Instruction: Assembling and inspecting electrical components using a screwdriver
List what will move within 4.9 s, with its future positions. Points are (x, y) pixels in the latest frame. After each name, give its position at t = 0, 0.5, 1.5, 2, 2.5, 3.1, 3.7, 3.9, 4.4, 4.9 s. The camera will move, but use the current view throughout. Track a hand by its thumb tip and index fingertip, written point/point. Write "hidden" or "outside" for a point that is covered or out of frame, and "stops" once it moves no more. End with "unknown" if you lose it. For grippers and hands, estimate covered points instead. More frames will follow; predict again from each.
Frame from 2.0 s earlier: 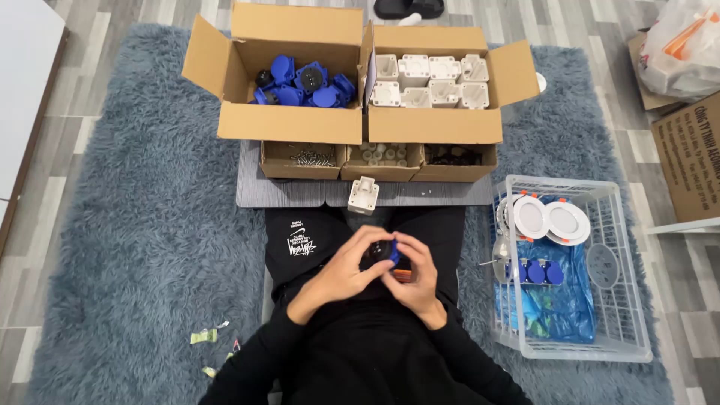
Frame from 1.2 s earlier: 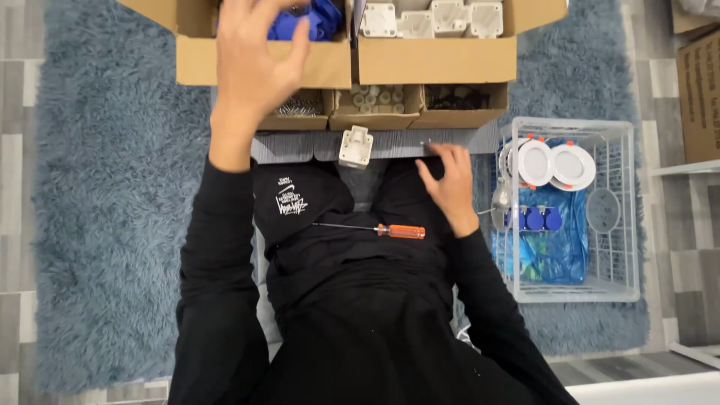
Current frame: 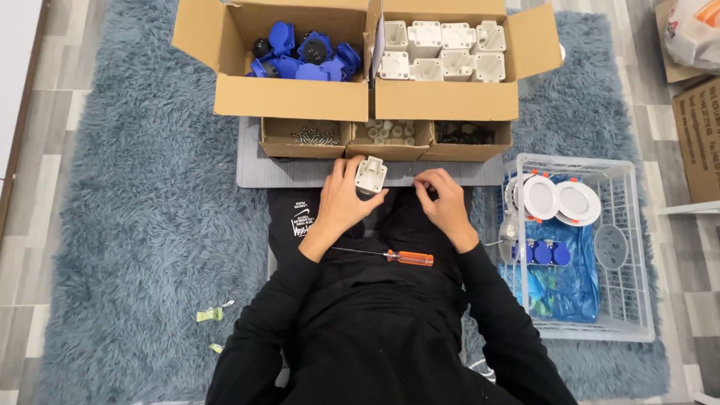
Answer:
left hand: (384, 196)/(363, 158) (389, 200)/(380, 166) (388, 200)/(379, 165) (390, 201)/(378, 168) stops
right hand: (416, 181)/(415, 181) (407, 173)/(404, 172) (380, 174)/(376, 172) (378, 174)/(379, 174) (379, 172)/(379, 172) (379, 173)/(379, 174) (381, 173)/(380, 174) (379, 175)/(380, 176) (380, 172)/(377, 171) (380, 171)/(377, 171)

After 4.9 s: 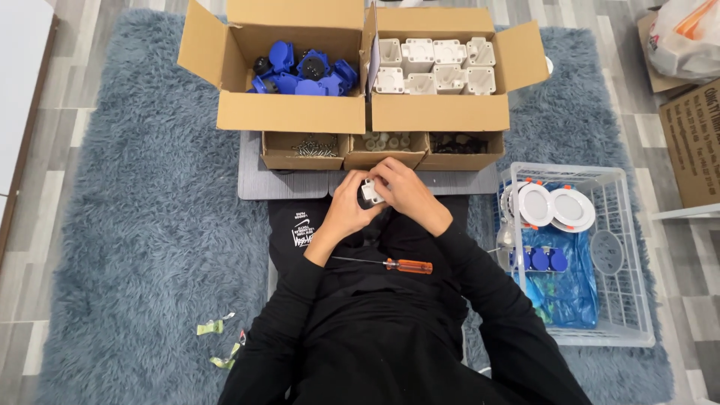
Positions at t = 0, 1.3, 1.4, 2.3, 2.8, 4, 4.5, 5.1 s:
right hand: (376, 179)/(374, 179) (378, 181)/(375, 179) (377, 177)/(375, 177) (396, 193)/(393, 191) stops

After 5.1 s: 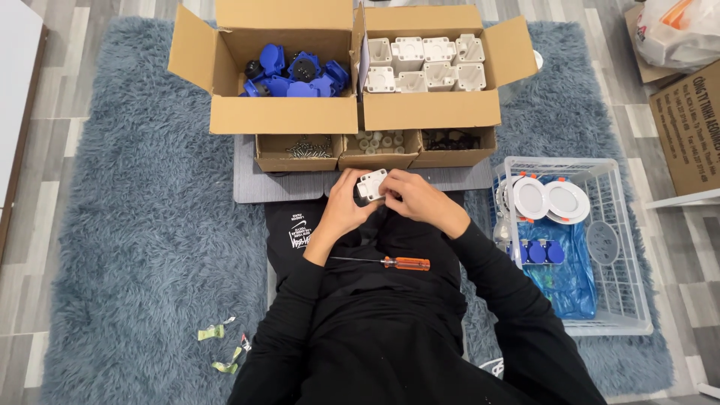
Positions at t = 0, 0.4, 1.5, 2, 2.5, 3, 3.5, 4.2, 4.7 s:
white square plastic housing: (370, 186) (370, 184) (377, 189) (385, 181) (428, 179) (435, 191) (397, 230) (383, 235) (383, 236)
left hand: (381, 204)/(371, 175) (381, 203)/(371, 173) (376, 198)/(371, 180) (376, 194)/(377, 158) (425, 190)/(425, 160) (434, 201)/(437, 179) (394, 255)/(392, 208) (376, 261)/(370, 211) (379, 256)/(379, 220)
right hand: (390, 196)/(387, 196) (387, 193)/(386, 191) (395, 174)/(388, 169) (389, 201)/(391, 170) (431, 197)/(432, 167) (440, 207)/(438, 175) (400, 252)/(410, 210) (388, 254)/(396, 215) (391, 250)/(390, 214)

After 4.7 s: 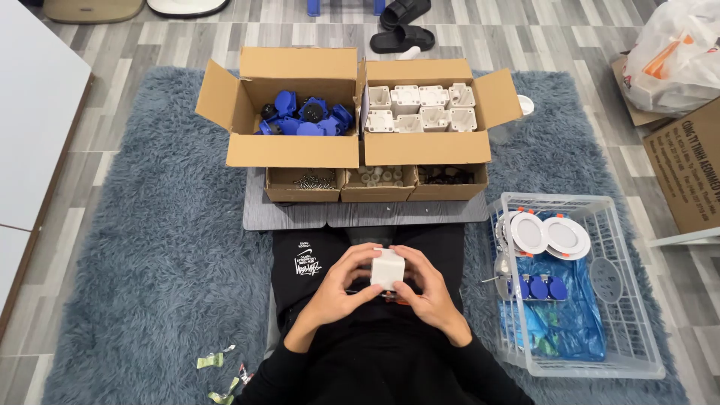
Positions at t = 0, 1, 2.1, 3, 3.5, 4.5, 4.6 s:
right hand: (394, 283)/(394, 248) (384, 287)/(389, 241) (389, 273)/(391, 242) (396, 268)/(392, 243) (390, 272)/(392, 240) (387, 274)/(387, 241) (391, 269)/(390, 237)

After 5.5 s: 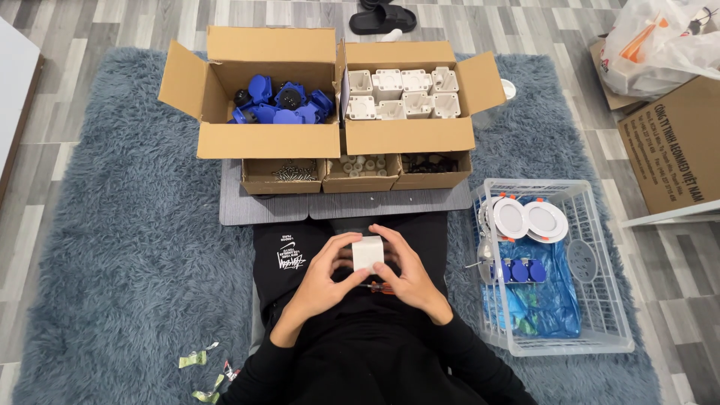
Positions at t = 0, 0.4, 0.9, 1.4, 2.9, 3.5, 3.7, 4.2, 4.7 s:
white square plastic housing: (368, 254) (365, 254) (363, 257) (363, 258) (436, 69) (439, 67) stops
assembled white socket with blue cap: (537, 271) (537, 271) (537, 271) (537, 271) (537, 271) (537, 271) (537, 271) (536, 263) (409, 223)
left hand: (369, 274)/(362, 238) (364, 269)/(361, 236) (356, 262)/(357, 235) (358, 264)/(361, 241) (354, 248)/(344, 218) (357, 244)/(348, 217) (360, 241)/(350, 217) (352, 249)/(345, 222) (371, 238)/(366, 210)
right hand: (373, 264)/(372, 227) (370, 269)/(373, 231) (369, 270)/(371, 236) (370, 270)/(370, 236) (438, 72)/(448, 45) (569, 145)/(588, 139) (575, 213)/(591, 214) (540, 254)/(547, 250) (401, 234)/(420, 205)

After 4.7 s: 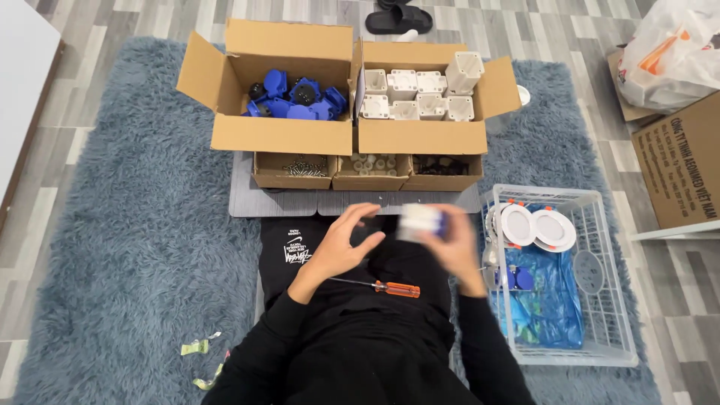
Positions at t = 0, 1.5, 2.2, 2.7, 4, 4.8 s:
assembled white socket with blue cap: (423, 223) (352, 213) (352, 214) (350, 214) (358, 212) (356, 215)
left hand: (384, 236)/(381, 208) (347, 213)/(346, 204) (345, 213)/(348, 200) (354, 212)/(356, 195) (361, 207)/(358, 203) (383, 175)/(382, 164)
right hand: (413, 234)/(433, 206) (349, 227)/(357, 202) stops

